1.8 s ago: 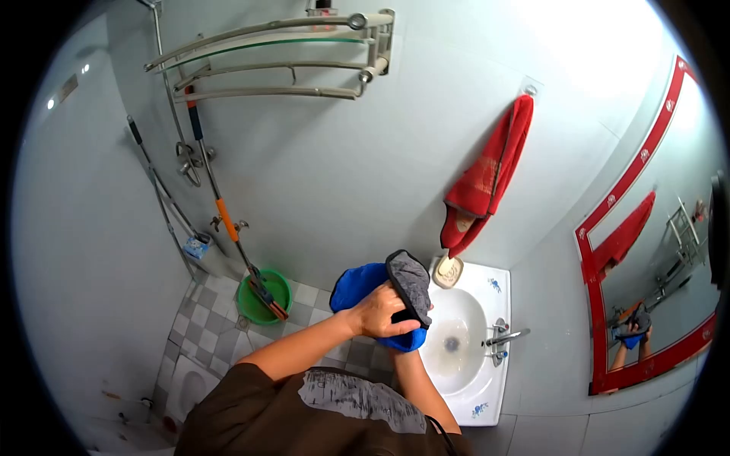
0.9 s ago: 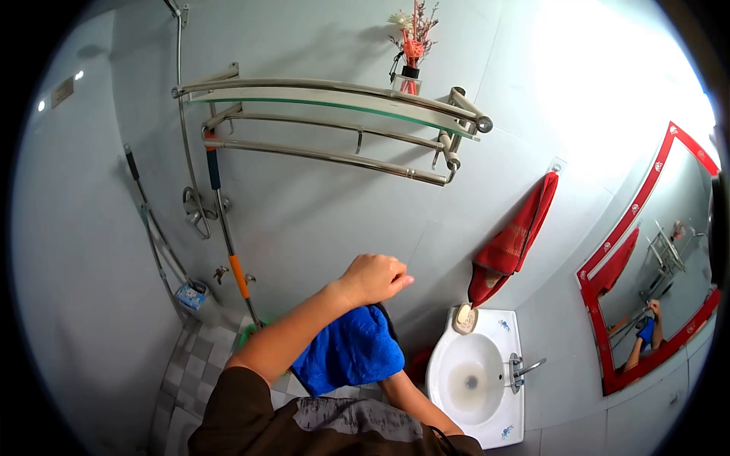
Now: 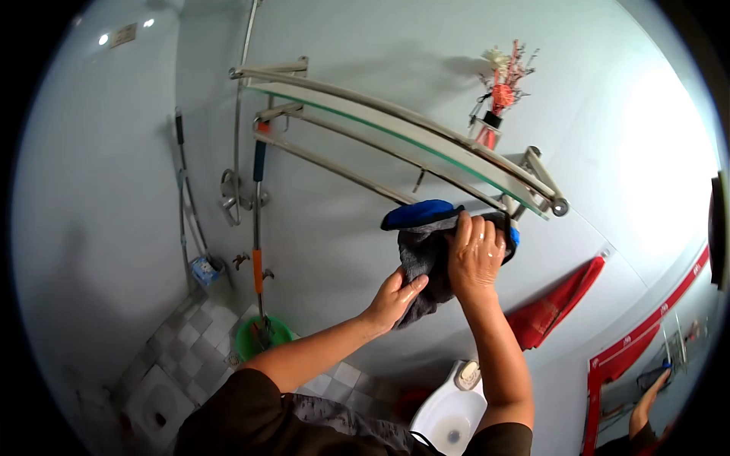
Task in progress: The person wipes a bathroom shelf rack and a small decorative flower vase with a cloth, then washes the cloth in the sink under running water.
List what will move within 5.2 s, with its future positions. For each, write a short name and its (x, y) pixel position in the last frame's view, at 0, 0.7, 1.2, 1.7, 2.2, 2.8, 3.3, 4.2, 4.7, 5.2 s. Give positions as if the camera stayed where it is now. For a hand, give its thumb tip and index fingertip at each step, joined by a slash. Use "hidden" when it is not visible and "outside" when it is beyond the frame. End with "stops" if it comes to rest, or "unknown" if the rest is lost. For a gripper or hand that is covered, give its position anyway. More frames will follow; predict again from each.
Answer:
blue and gray cloth: (439, 249) (344, 206) (286, 182) (263, 152) (290, 174) (291, 170) (361, 248) (460, 232) (440, 217) (432, 210)
left hand: (427, 276)/(431, 264) (308, 209)/(316, 201) (250, 171)/(249, 174) (257, 138)/(247, 124) (285, 180)/(280, 157) (279, 171)/(268, 160) (354, 260)/(351, 250) (408, 209)/(419, 187) (400, 214)/(406, 206) (404, 200)/(407, 186)
right hand: (451, 232)/(466, 210) (347, 180)/(354, 160) (279, 149)/(286, 134) (272, 143)/(269, 121) (315, 163)/(307, 136) (285, 153)/(278, 130) (378, 259)/(381, 253) (445, 210)/(450, 209) (417, 188)/(431, 185) (441, 186)/(438, 169)

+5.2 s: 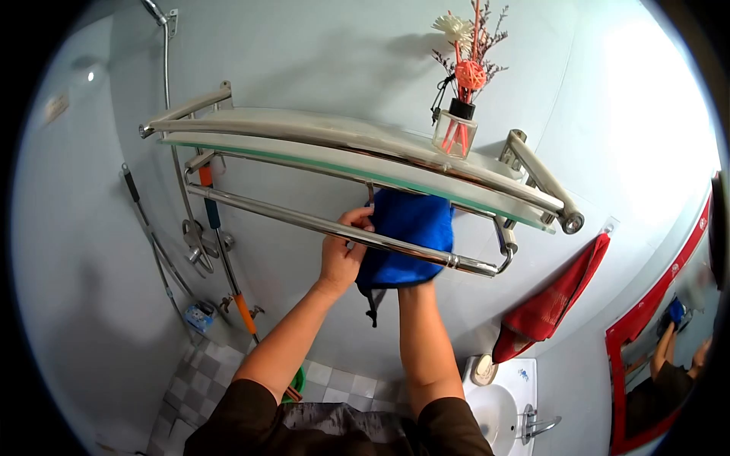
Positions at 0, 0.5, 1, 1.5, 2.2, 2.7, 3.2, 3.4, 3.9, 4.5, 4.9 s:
blue and gray cloth: (405, 237) (372, 224) (310, 203) (261, 191) (250, 197) (275, 263) (312, 288) (320, 290) (419, 294) (447, 241) (433, 232)
left hand: (369, 227)/(369, 210) (342, 213)/(342, 204) (284, 197)/(287, 188) (235, 192)/(235, 176) (229, 208)/(227, 194) (250, 245)/(246, 232) (278, 242)/(288, 242) (296, 222)/(304, 221) (390, 242)/(400, 225) (418, 226)/(422, 218) (420, 230)/(415, 219)
right hand: (410, 206)/(403, 184) (364, 194)/(361, 187) (298, 174)/(302, 171) (244, 179)/(250, 178) (235, 181)/(241, 178) (261, 252)/(273, 236) (310, 287)/(325, 255) (322, 298)/(331, 267) (412, 261)/(413, 262) (461, 218)/(450, 202) (444, 197)/(432, 180)

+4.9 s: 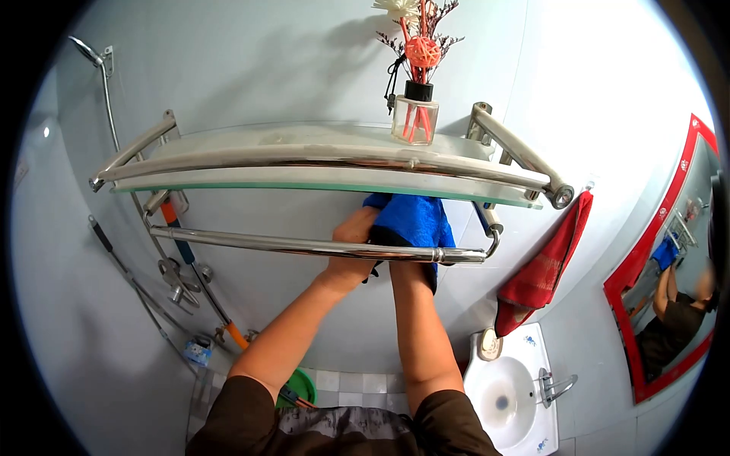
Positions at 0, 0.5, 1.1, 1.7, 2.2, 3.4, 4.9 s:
blue and gray cloth: (411, 228) (444, 233) (430, 241) (412, 242) (404, 250) (421, 251) (398, 239)
left hand: (396, 228)/(388, 217) (403, 221)/(405, 217) (403, 228)/(407, 220) (372, 235)/(383, 221) (404, 196)/(412, 185) (392, 193)/(405, 169) (386, 199)/(392, 163)
right hand: (415, 189)/(399, 173) (476, 192)/(455, 176) (416, 206)/(410, 206) (390, 230)/(393, 219) (398, 208)/(387, 210) (402, 221)/(410, 216) (365, 202)/(370, 193)

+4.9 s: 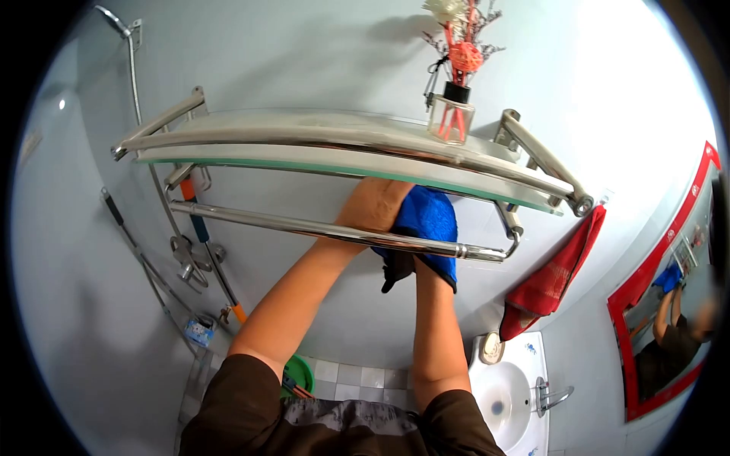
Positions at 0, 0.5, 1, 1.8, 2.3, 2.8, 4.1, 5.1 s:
blue and gray cloth: (422, 233) (390, 232) (424, 221) (264, 196) (232, 196) (252, 205) (243, 223) (261, 192)
left hand: (416, 193)/(426, 158) (369, 186)/(378, 164) (350, 193)/(360, 171) (209, 201)/(203, 194) (203, 193)/(203, 183) (231, 202)/(227, 187) (231, 171)/(241, 172) (204, 179)/(229, 183)
right hand: (394, 193)/(398, 185) (390, 189)/(378, 178) (446, 178)/(432, 151) (232, 175)/(237, 172) (207, 172)/(218, 174) (235, 174)/(242, 187) (245, 181)/(237, 182) (239, 170)/(244, 168)

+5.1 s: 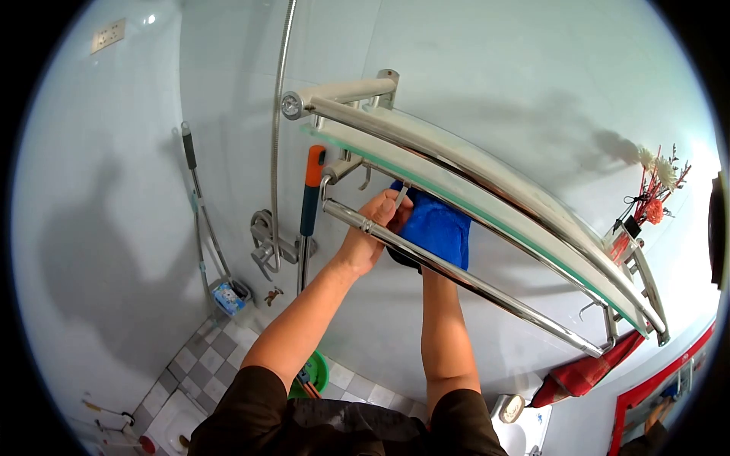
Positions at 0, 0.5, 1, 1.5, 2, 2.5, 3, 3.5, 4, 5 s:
blue and gray cloth: (433, 228) (428, 221) (427, 224) (422, 227) (404, 230) (408, 232) (394, 234) (385, 214) (368, 223) (389, 208)
left hand: (392, 195)/(410, 207) (390, 188)/(401, 202) (390, 195)/(401, 205) (406, 216)/(405, 213) (413, 226)/(417, 217) (382, 226)/(388, 217) (353, 201)/(352, 186) (343, 205)/(347, 190) (353, 175)/(361, 170) (368, 186)/(370, 173)
right hand: (417, 193)/(419, 192) (426, 188)/(425, 187) (412, 175)/(412, 176) (423, 186)/(416, 186) (412, 216)/(404, 216) (441, 204)/(426, 205) (371, 210)/(379, 214) (361, 186)/(368, 187) (350, 195)/(353, 192) (381, 167)/(371, 177)

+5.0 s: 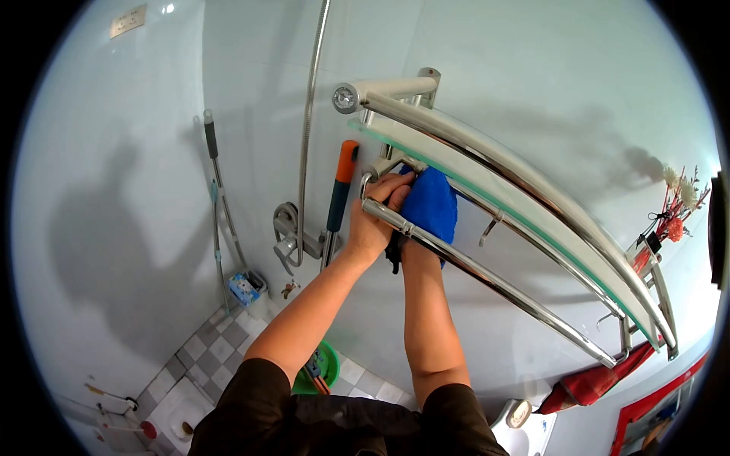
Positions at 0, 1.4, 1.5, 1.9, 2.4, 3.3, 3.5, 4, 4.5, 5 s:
blue and gray cloth: (427, 210) (428, 228) (422, 230) (406, 258) (337, 265) (357, 177) (362, 187) (357, 209) (357, 190) (366, 199)
left hand: (406, 185)/(408, 173) (407, 209)/(408, 191) (402, 218)/(398, 192) (386, 312)/(389, 311) (330, 236)/(340, 231) (403, 136)/(412, 115) (404, 157)/(408, 138) (376, 157)/(383, 156) (391, 150)/(396, 138) (387, 162)/(392, 149)
right hand: (421, 167)/(409, 177) (403, 207)/(413, 194) (397, 212)/(407, 197) (398, 238)/(399, 236) (359, 288)/(365, 269) (389, 241)/(384, 236) (391, 246)/(386, 245) (387, 259)/(383, 255) (379, 252)/(373, 246) (383, 249)/(377, 244)

